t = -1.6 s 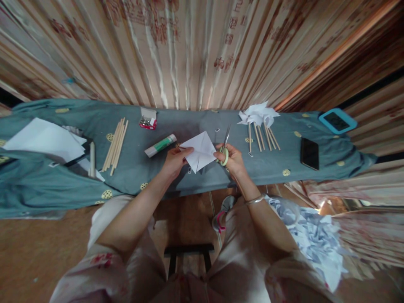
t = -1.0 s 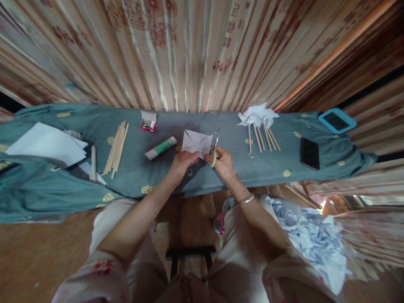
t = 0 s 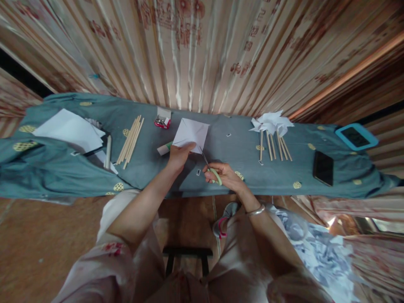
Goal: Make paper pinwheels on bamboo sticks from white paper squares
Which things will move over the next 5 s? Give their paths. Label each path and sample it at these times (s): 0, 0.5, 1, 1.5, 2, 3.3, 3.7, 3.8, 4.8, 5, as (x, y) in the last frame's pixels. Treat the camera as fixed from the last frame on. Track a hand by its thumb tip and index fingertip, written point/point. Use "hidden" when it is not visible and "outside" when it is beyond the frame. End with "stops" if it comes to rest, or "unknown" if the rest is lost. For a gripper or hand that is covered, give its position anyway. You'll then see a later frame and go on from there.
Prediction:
white paper square: (191, 136) (195, 138) (195, 138) (196, 138) (197, 138) (199, 141) (200, 141) (200, 141) (193, 136) (196, 137)
green-handled scissors: (211, 169) (211, 169) (211, 169) (210, 168) (210, 168) (210, 165) (210, 165) (210, 165) (218, 162) (225, 157)
left hand: (197, 143)/(192, 143) (200, 145)/(196, 145) (200, 146)/(196, 145) (200, 146)/(196, 145) (200, 146)/(196, 145) (202, 149)/(198, 149) (202, 150)/(198, 149) (202, 150)/(198, 150) (197, 144)/(193, 143) (199, 146)/(195, 145)
right hand: (203, 177)/(205, 176) (204, 175)/(204, 174) (204, 175)/(204, 174) (204, 174)/(205, 174) (204, 175)/(205, 174) (203, 174)/(205, 173) (203, 174)/(205, 173) (203, 174)/(206, 173) (212, 167)/(216, 159) (223, 163)/(230, 151)

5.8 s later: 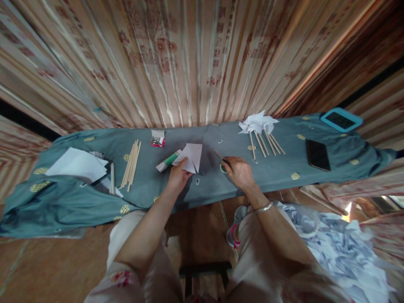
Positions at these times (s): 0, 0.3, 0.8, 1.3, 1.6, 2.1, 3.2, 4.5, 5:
white paper square: (191, 157) (195, 161) (195, 165) (196, 166) (199, 168) stops
green and white glue stick: (169, 161) (169, 161) (169, 161) (171, 160) (171, 160) (176, 157) (200, 164) (211, 154) (210, 157)
white glue stick cap: (161, 167) (161, 167) (161, 167) hidden hidden hidden (190, 179) (172, 171) (172, 171)
left hand: (189, 158)/(187, 157) (194, 161)/(192, 161) (190, 161)/(187, 160) (180, 164)/(180, 157) (170, 166)/(167, 155) (175, 161)/(175, 160) (194, 168)/(197, 175) (196, 181)/(200, 168) (202, 191)/(201, 174)
right hand: (224, 163)/(223, 161) (209, 164)/(208, 166) (202, 161)/(204, 165) (204, 162)/(209, 169) (208, 163)/(213, 171) (204, 165)/(204, 169) (197, 161)/(198, 163) (208, 154)/(210, 158) (211, 157)/(210, 160)

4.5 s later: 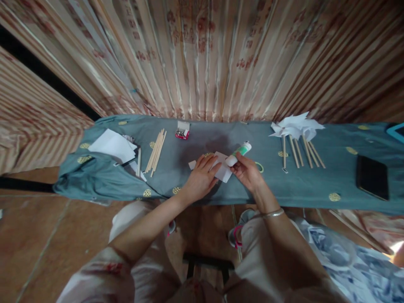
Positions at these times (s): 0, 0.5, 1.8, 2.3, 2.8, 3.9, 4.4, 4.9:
green and white glue stick: (239, 154) (235, 156) (237, 155) (239, 153) (237, 148) (231, 155) stops
left hand: (216, 178)/(223, 167) (221, 190)/(222, 173) (225, 188)/(227, 172) (226, 188)/(226, 173) (223, 190)/(223, 174) (224, 189)/(225, 173) (222, 188)/(225, 172) (221, 182)/(225, 170)
right hand: (235, 153)/(235, 157) (238, 157)/(235, 160) (241, 159)/(240, 161) (244, 156)/(243, 159) (244, 148)/(241, 151) (223, 162)/(227, 161) (221, 162)/(229, 162) (221, 159)/(228, 164)

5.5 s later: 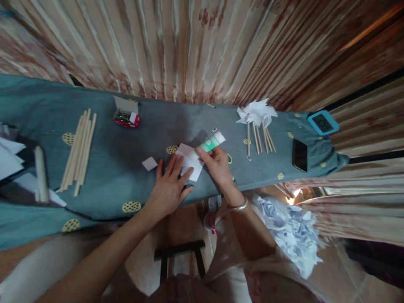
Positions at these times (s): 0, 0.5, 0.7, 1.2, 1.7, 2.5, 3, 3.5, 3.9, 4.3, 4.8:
green and white glue stick: (211, 143) (207, 149) (206, 150) (201, 151) (200, 150) (195, 153) (194, 157) (196, 158) (199, 156) (200, 154) (201, 150)
right hand: (196, 149)/(202, 155) (193, 155)/(199, 157) (191, 157)/(197, 157) (187, 160)/(196, 158) (187, 159)/(195, 157) (184, 161)/(191, 160) (184, 163)/(192, 164) (186, 164)/(194, 165) (189, 164)/(197, 165) (190, 161)/(197, 163) (189, 159)/(198, 159)

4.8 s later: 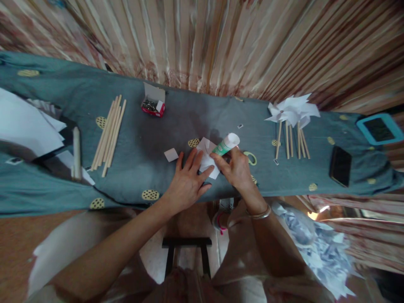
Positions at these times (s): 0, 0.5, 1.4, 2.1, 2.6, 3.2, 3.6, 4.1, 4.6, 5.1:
white paper square: (207, 157) (206, 158) (206, 158) (210, 158) (217, 160) stops
green and white glue stick: (225, 146) (224, 143) (218, 146) (233, 147) (252, 143) (229, 146) (214, 148) (213, 149) (212, 148) (206, 147)
white glue stick cap: (171, 155) (171, 155) (171, 155) (171, 155) (171, 155) (183, 155) (190, 158) (190, 158) (192, 158) (188, 156)
left hand: (209, 185)/(212, 168) (209, 185)/(213, 168) (209, 185)/(214, 167) (208, 185)/(212, 168) (188, 162)/(184, 140) (188, 160)/(187, 150) (196, 163)/(195, 152) (196, 163)/(194, 152) (197, 163)/(195, 151) (194, 161)/(191, 151)
right hand: (212, 154)/(219, 155) (210, 152)/(217, 152) (206, 154)/(213, 154) (217, 155)/(225, 156) (244, 142)/(238, 149) (227, 146)/(219, 146) (220, 146)/(214, 148) (215, 148)/(212, 150) (210, 148)/(208, 150) (201, 147)/(200, 150)

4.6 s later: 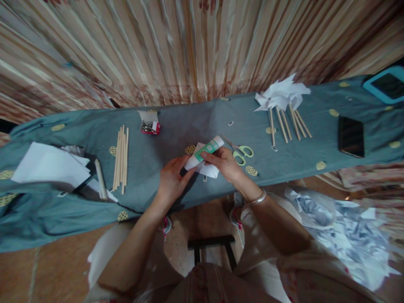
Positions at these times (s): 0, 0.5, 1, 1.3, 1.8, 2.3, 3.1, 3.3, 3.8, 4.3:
green and white glue stick: (205, 152) (199, 152) (190, 152) (167, 147) (164, 149) stops
white glue stick cap: (190, 164) (186, 164) (177, 163) (157, 160) (153, 159) stops
left hand: (195, 168)/(192, 157) (192, 166)/(189, 158) (187, 163)/(184, 156) (165, 156)/(161, 151) (201, 177)/(202, 168) (205, 174)/(206, 170) (208, 179)/(210, 174) stops
right hand: (200, 153)/(202, 154) (193, 154)/(195, 156) (187, 156)/(189, 156) (204, 150)/(204, 149) (222, 159)/(209, 157) (221, 164)/(209, 160) (212, 170)/(211, 173) (212, 169)/(211, 171) (212, 166)/(210, 169) (212, 167)/(211, 167)

